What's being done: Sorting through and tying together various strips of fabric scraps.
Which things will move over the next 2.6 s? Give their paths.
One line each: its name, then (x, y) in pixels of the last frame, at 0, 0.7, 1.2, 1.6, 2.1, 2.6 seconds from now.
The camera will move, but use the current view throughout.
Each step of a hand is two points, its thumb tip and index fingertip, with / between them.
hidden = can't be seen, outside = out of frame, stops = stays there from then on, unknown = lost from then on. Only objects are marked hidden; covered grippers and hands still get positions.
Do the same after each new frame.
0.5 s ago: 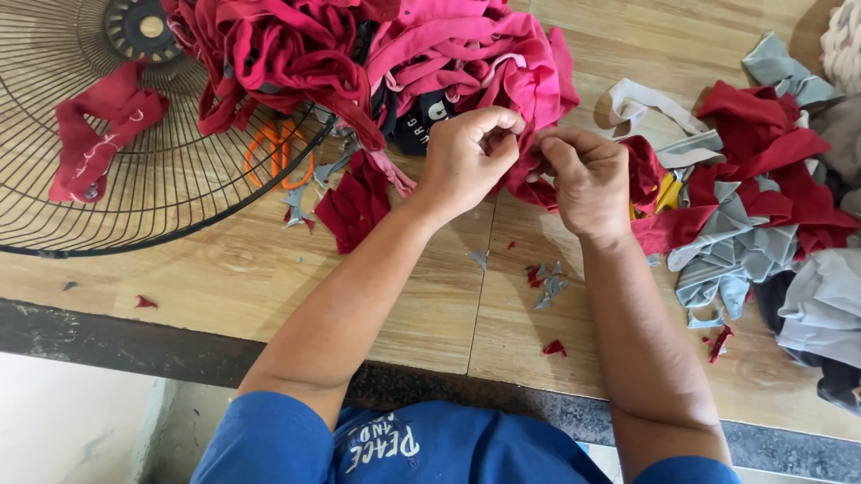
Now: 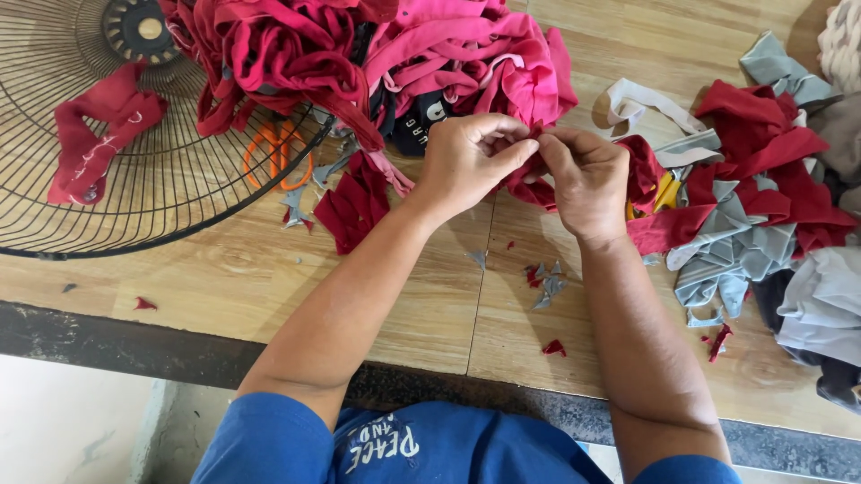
left hand: (526, 147)/(530, 135) (519, 153)/(528, 132) (511, 161)/(524, 151) (524, 162)/(529, 163) (521, 149)/(521, 146) (518, 132)/(519, 136)
right hand: (542, 141)/(536, 137) (545, 139)/(532, 143) (523, 147)/(527, 144) (525, 151)/(522, 144) (522, 152)/(525, 145) (537, 154)/(532, 149)

